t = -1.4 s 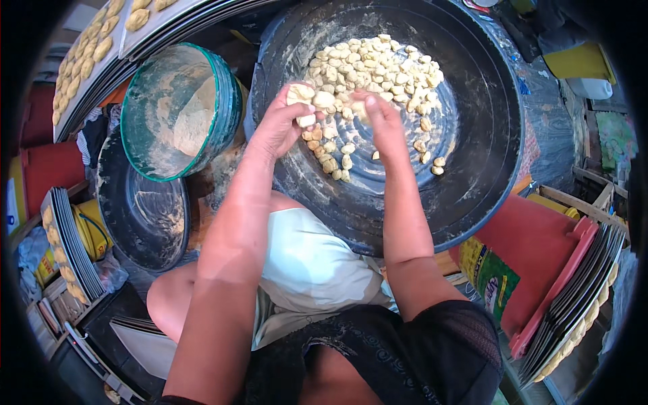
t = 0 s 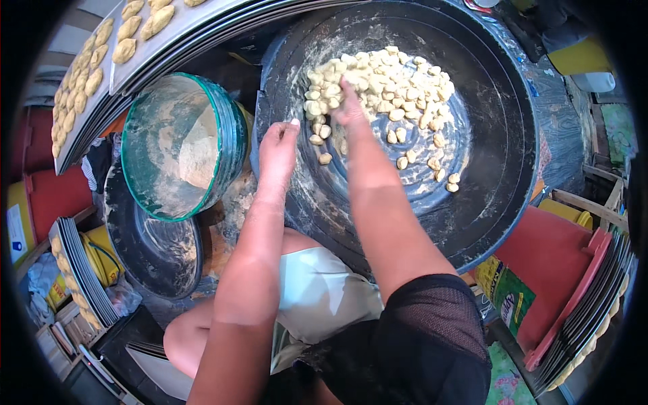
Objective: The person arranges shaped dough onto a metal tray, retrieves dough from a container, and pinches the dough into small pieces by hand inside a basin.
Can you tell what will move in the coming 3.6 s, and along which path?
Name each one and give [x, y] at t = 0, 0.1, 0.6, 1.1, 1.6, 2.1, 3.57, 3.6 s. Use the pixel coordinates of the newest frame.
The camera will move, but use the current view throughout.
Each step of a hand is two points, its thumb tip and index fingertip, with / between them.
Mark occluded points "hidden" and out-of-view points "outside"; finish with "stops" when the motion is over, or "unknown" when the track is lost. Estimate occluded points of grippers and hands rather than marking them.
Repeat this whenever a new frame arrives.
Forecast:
pile of small dough pieces: [377, 93] [353, 97] [371, 104] [372, 101] [377, 104] [360, 117] [377, 146] [375, 147]
left hand: [296, 123]/[294, 131] [278, 131]/[276, 137] [296, 125]/[291, 128] [292, 129]/[286, 129] [281, 129]/[261, 99] [272, 132]/[256, 104] [269, 128]/[256, 103] [267, 128]/[254, 103]
right hand: [346, 76]/[330, 79] [326, 71]/[325, 78] [338, 197]/[323, 182] [316, 145]/[317, 115] [330, 98]/[348, 77] [388, 42]/[401, 46] [384, 156]/[377, 155] [390, 155]/[383, 152]

